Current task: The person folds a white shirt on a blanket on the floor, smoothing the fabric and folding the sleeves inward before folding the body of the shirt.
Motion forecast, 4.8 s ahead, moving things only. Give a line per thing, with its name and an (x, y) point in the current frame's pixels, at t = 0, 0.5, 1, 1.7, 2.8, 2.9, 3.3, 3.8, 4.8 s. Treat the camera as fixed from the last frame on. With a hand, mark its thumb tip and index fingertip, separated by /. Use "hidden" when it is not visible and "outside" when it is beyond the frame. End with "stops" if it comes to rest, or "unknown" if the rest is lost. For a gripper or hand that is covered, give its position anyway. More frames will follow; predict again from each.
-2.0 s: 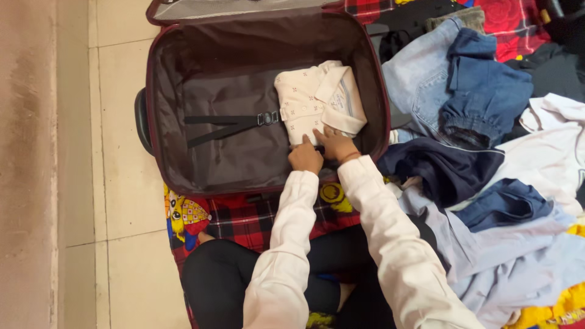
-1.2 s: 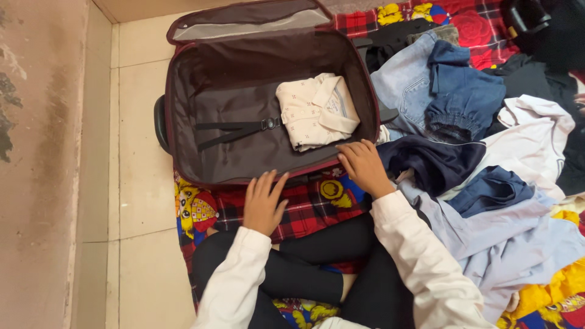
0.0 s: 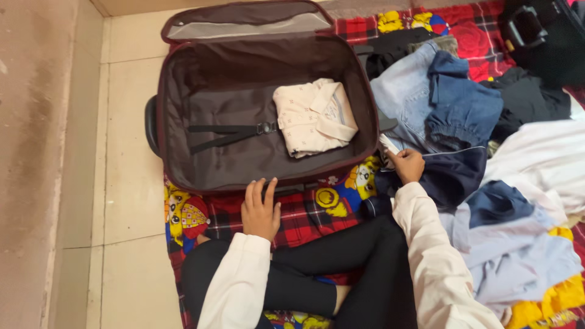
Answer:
white printed T-shirt with black striped trim: (389, 145) (413, 163) (399, 171) (354, 215) (315, 236) (303, 240) (272, 221) (279, 220) (283, 222)
left hand: (278, 204)/(274, 179) (280, 207)/(274, 180) (279, 207)/(273, 180) (333, 219)/(328, 205) (266, 309)/(267, 289) (238, 297)/(236, 283) (189, 196)/(166, 188) (218, 194)/(204, 182) (224, 198)/(205, 180)
right hand: (388, 152)/(398, 161) (448, 171)/(437, 165) (432, 174)/(422, 167) (323, 316)/(322, 313) (362, 208)/(356, 193) (360, 207)/(358, 195) (346, 190)/(345, 189) (336, 189)/(333, 187) (324, 198)/(329, 196)

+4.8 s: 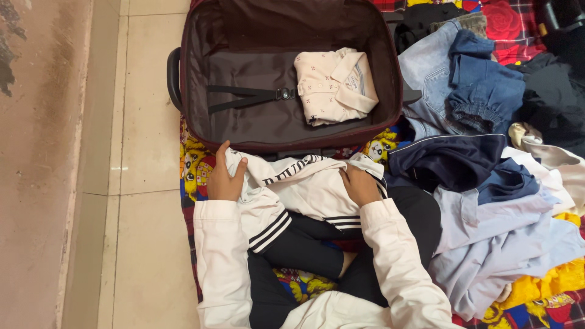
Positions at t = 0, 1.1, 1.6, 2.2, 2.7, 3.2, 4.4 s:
white printed T-shirt with black striped trim: (300, 189) (300, 189) (301, 188) (300, 190) (301, 189) (325, 194) (317, 240)
left hand: (245, 160)/(227, 141) (246, 159)/(227, 140) (246, 158)/(226, 139) (245, 160)/(226, 142) (245, 160)/(226, 141) (259, 155)/(264, 145) (279, 194)/(276, 188)
right hand: (341, 171)/(345, 169) (341, 170)/(345, 170) (340, 170)/(345, 169) (339, 170)/(344, 170) (320, 222)/(324, 207) (462, 199)/(450, 196) (340, 201)/(345, 201)

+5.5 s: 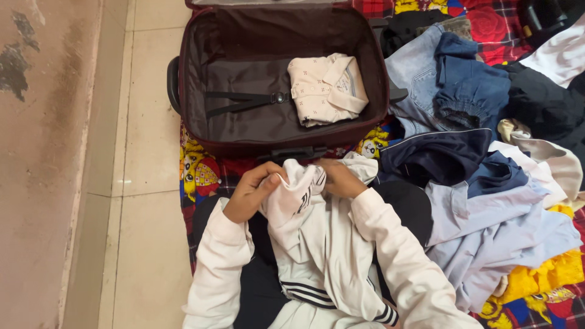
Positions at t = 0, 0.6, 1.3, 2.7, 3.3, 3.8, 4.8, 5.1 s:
white printed T-shirt with black striped trim: (320, 233) (300, 219) (299, 221) (322, 207) (321, 210) (321, 209) (319, 221) (318, 222)
left hand: (278, 177)/(286, 182) (232, 221)/(231, 204) (241, 211)/(232, 208) (255, 156)/(244, 138) (261, 173)/(255, 154) (270, 179)/(251, 165) (313, 180)/(312, 131) (326, 166)/(318, 157)
right hand: (322, 183)/(312, 165) (352, 220)/(346, 209) (311, 184)/(305, 166) (398, 144)/(400, 145) (409, 139)/(401, 155) (389, 161)/(391, 156) (349, 163)/(335, 153) (340, 179)/(340, 171)

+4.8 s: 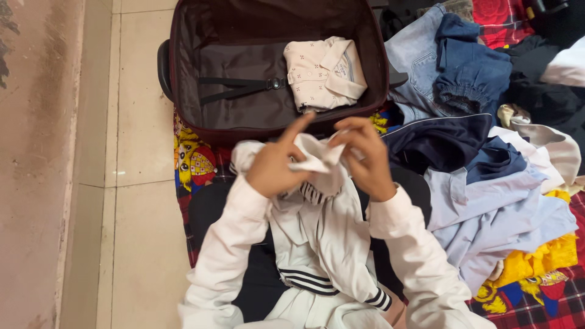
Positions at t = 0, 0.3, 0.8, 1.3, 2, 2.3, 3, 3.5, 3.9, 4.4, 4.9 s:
white printed T-shirt with black striped trim: (318, 215) (317, 216) (311, 204) (307, 165) (293, 204) (287, 244) (315, 197) (326, 186) (326, 143) (319, 161) (308, 139)
left hand: (311, 173)/(309, 121) (325, 158)/(316, 149) (251, 172)/(256, 160) (150, 137)/(161, 140) (235, 187)/(221, 175) (217, 202)/(225, 191) (213, 183)/(201, 164) (212, 194)/(208, 179) (188, 145)/(188, 137) (166, 147)/(166, 147) (258, 122)/(234, 109)
right hand: (348, 154)/(334, 145) (339, 172)/(339, 164) (322, 173)/(313, 158) (407, 98)/(393, 102) (308, 208)/(310, 180) (335, 232)/(324, 200) (449, 123)/(452, 115) (512, 82)/(474, 85) (507, 54)/(511, 42) (449, 105)/(443, 104) (363, 111)/(374, 85)

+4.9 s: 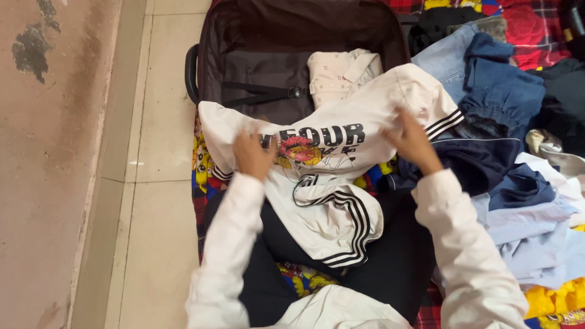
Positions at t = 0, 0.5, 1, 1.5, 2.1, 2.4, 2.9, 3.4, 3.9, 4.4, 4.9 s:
white printed T-shirt with black striped trim: (324, 155) (319, 162) (327, 186) (320, 202) (330, 209) (345, 217) (329, 219) (322, 221) (311, 214) (309, 219) (309, 213)
left hand: (277, 136)/(255, 122) (317, 256)/(325, 245) (271, 268)/(275, 250) (274, 323)/(250, 301) (250, 327)/(236, 321) outside/(222, 321) outside (189, 213)/(196, 209) (223, 163)/(232, 167) (229, 165)/(232, 169) (169, 177)/(166, 187)
right hand: (381, 132)/(394, 107) (337, 205)/(335, 187) (456, 224)/(463, 199) (423, 285)/(438, 277) (500, 266)/(512, 260) (542, 314)/(552, 313) (465, 320)/(459, 323) (451, 228)/(464, 222) (382, 139)/(394, 117) (378, 142)/(389, 119) (427, 121)/(414, 112)

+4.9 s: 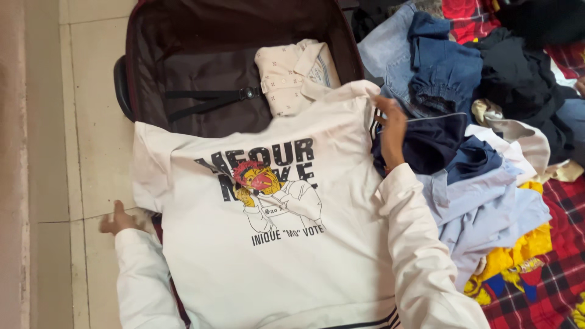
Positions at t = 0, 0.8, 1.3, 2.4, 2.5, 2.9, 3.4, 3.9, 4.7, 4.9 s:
white printed T-shirt with black striped trim: (279, 215) (273, 205) (270, 197) (278, 199) (279, 199) (270, 199) (279, 203) (280, 205) (283, 203) (283, 199)
left hand: (118, 201)/(118, 211) (316, 102)/(317, 90) (334, 74)/(331, 75) (328, 76)/(326, 77) (326, 77)/(324, 78) (319, 83)/(314, 82) (323, 100)/(331, 72) (325, 106)/(314, 87) (335, 90)/(315, 108) (349, 70)/(341, 76)
right hand: (382, 106)/(369, 98) (350, 127)/(348, 130) (353, 125)/(343, 134) (457, 115)/(463, 113) (443, 120)/(449, 113) (378, 141)/(360, 130) (353, 143)/(350, 139) (360, 152)/(362, 127) (357, 133)/(362, 122) (362, 129)/(362, 119)

